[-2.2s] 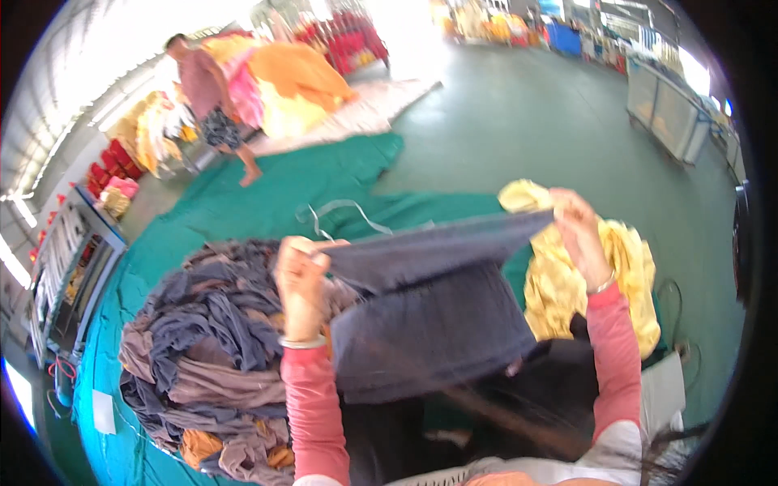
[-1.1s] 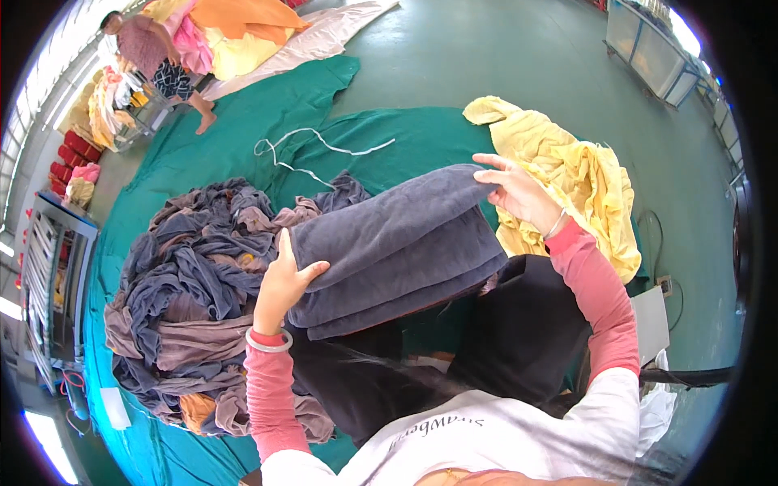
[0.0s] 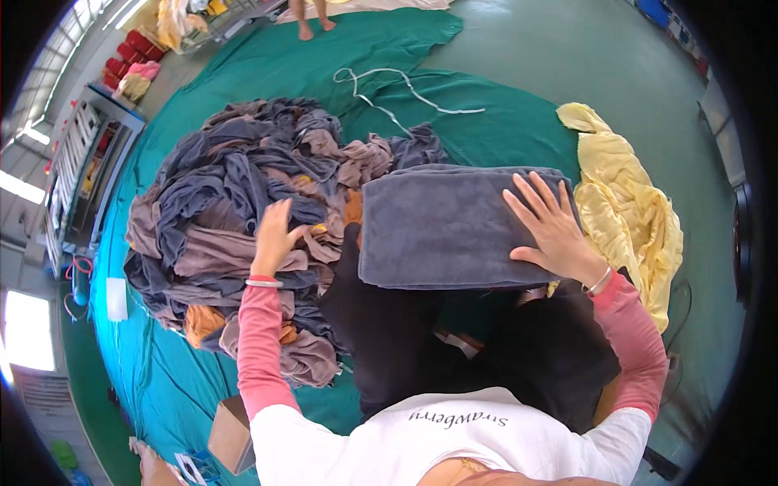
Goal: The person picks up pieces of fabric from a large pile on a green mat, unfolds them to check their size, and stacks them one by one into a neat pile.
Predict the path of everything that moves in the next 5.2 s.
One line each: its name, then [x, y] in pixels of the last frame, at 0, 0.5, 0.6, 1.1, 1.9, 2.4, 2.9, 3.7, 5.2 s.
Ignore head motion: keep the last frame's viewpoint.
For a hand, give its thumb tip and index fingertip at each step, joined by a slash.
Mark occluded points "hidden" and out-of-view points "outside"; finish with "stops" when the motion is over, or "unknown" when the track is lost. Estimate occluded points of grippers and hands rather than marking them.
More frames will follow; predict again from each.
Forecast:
mauve-brown towel: [219, 253] [219, 253] [219, 253] [239, 252] [261, 164] [516, 118] [492, 109] [512, 99] [515, 117]
left hand: [307, 234]/[294, 200] [263, 273]/[263, 270] [272, 272]/[271, 261] [275, 276]/[272, 270] [310, 91]/[321, 88] [446, 138]/[442, 113] [390, 77]/[419, 68] [361, 86]/[382, 67] [346, 83]/[351, 69]
right hand: [514, 255]/[512, 194] [504, 251]/[499, 194] [469, 265]/[454, 209] [250, 392]/[264, 391] [423, 309]/[407, 302] [497, 100]/[494, 91] [492, 113]/[517, 78] [601, 96]/[597, 62] [622, 114]/[619, 98]

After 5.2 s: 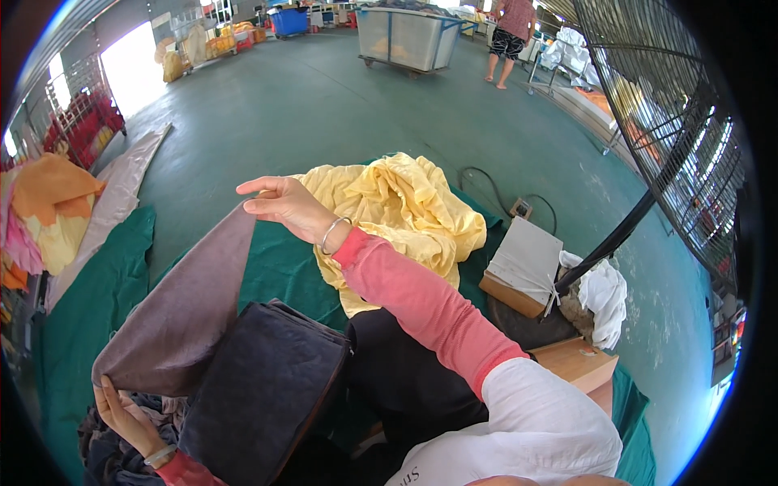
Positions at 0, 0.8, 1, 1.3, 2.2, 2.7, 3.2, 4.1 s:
left hand: [105, 384]/[99, 368] [110, 379]/[109, 365] [110, 379]/[108, 364] [110, 380]/[108, 365] [113, 379]/[113, 365] stops
right hand: [246, 205]/[239, 192] [254, 207]/[250, 195] [253, 206]/[250, 196] [254, 207]/[250, 198] stops

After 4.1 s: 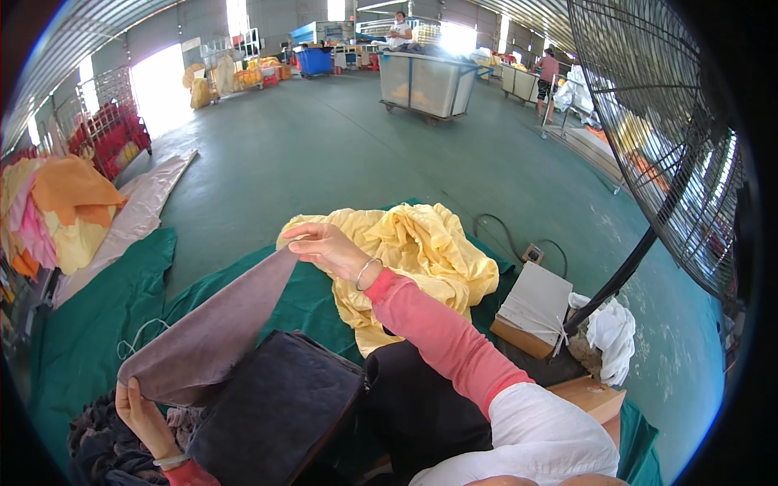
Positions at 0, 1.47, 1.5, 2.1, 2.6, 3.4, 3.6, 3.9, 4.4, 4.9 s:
mauve-brown towel: [219, 334] [225, 333] [225, 333] [228, 330] [231, 326] [224, 328] [230, 328] [224, 330] [276, 395] [252, 371]
left hand: [131, 381]/[135, 370] [133, 380]/[134, 367] [133, 380]/[135, 367] [135, 380]/[137, 367] [139, 379]/[139, 367] [135, 378]/[136, 366] [137, 378]/[138, 366] [121, 404]/[116, 387] [187, 473]/[195, 469] [189, 424]/[162, 396]
right hand: [291, 246]/[286, 237] [296, 243]/[291, 233] [296, 243]/[291, 233] [298, 243]/[291, 233] [302, 241]/[294, 229] [305, 240]/[294, 229] [308, 239]/[297, 227] [322, 233]/[305, 214] [353, 287]/[331, 271] [303, 294]/[294, 286]

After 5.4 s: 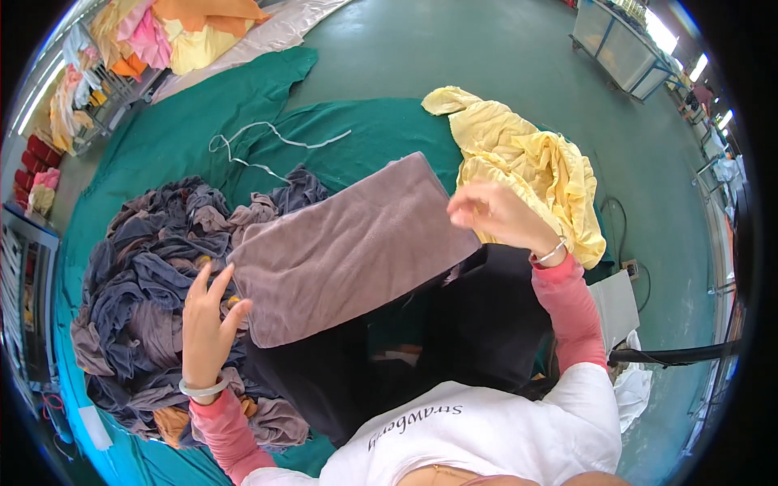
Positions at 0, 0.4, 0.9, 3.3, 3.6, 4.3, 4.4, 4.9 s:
dark blue-gray towel: hidden hidden [194, 378] [221, 364] [185, 308] [290, 84] [314, 78] [312, 98]
left hand: [256, 303]/[239, 268] [320, 252]/[302, 211] [230, 376]/[221, 369] [218, 357]/[209, 368] [168, 288]/[163, 308] [198, 41]/[255, 32] [216, 24]/[277, 17] [187, 68]/[235, 66]
right hand: [455, 218]/[452, 211] [392, 239]/[379, 187] [402, 232]/[388, 184] unknown

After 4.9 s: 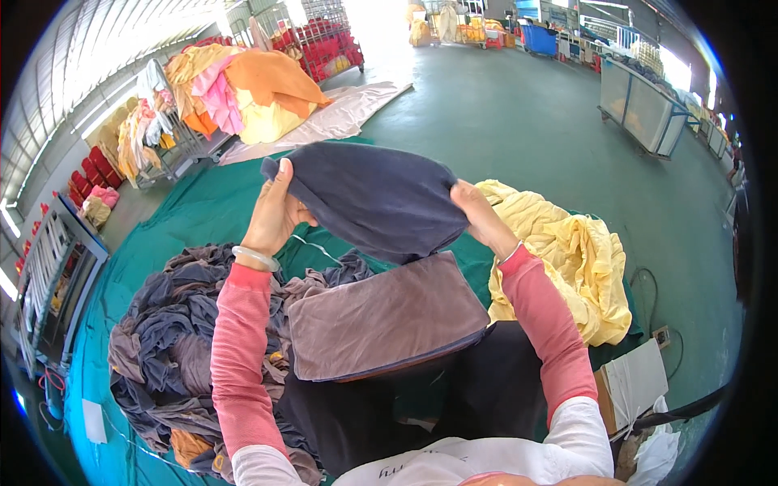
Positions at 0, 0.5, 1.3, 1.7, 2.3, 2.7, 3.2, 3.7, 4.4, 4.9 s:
dark blue-gray towel: [371, 198] [410, 217] [386, 204] [397, 277] [395, 237] [381, 160] [376, 187] [391, 282] [397, 294] [384, 326]
left hand: [282, 160]/[315, 164] [337, 202]/[367, 211] [282, 181]/[286, 169] [236, 318]/[251, 312] [234, 257]/[234, 242] [261, 153]/[258, 141] [267, 167]/[266, 154] [247, 325]/[249, 325] [321, 300]/[307, 261] [330, 329]/[321, 296]
right hand: [442, 197]/[433, 193] [471, 169]/[455, 169] [500, 155]/[507, 162] [597, 249]/[589, 236] [595, 177]/[580, 166] [505, 103]/[508, 112] [508, 117]/[508, 121] [579, 225]/[568, 228] [479, 258]/[474, 239] [445, 303]/[441, 271]

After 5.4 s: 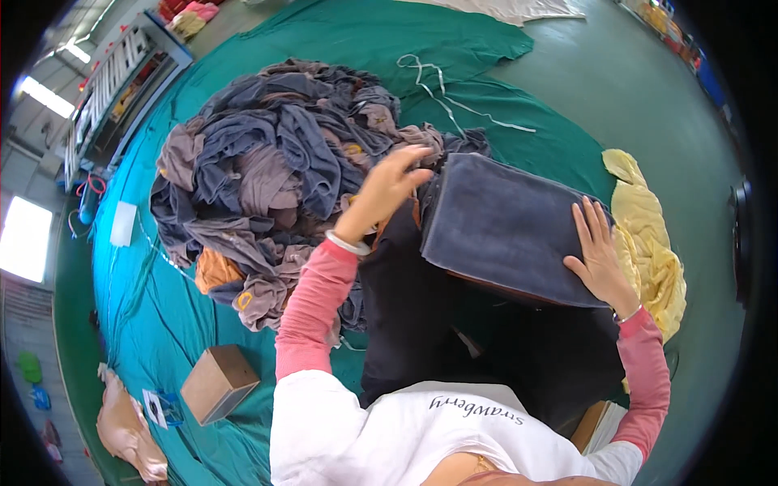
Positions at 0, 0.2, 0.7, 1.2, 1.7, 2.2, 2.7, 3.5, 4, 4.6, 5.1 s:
dark gray towel: [231, 241] [231, 241] [256, 244] [250, 245] [240, 190] [397, 81] [475, 95] [572, 127] [586, 115] [632, 268] [587, 223]
left hand: [425, 184]/[425, 158] [283, 242]/[282, 227] [263, 223]/[259, 220] [243, 216]/[239, 219] [337, 169]/[331, 167] [350, 109]/[334, 58] [447, 70]/[461, 51] [474, 74]/[471, 61] [497, 31]/[496, 11] [456, 253]/[472, 261] [484, 199]/[461, 141]

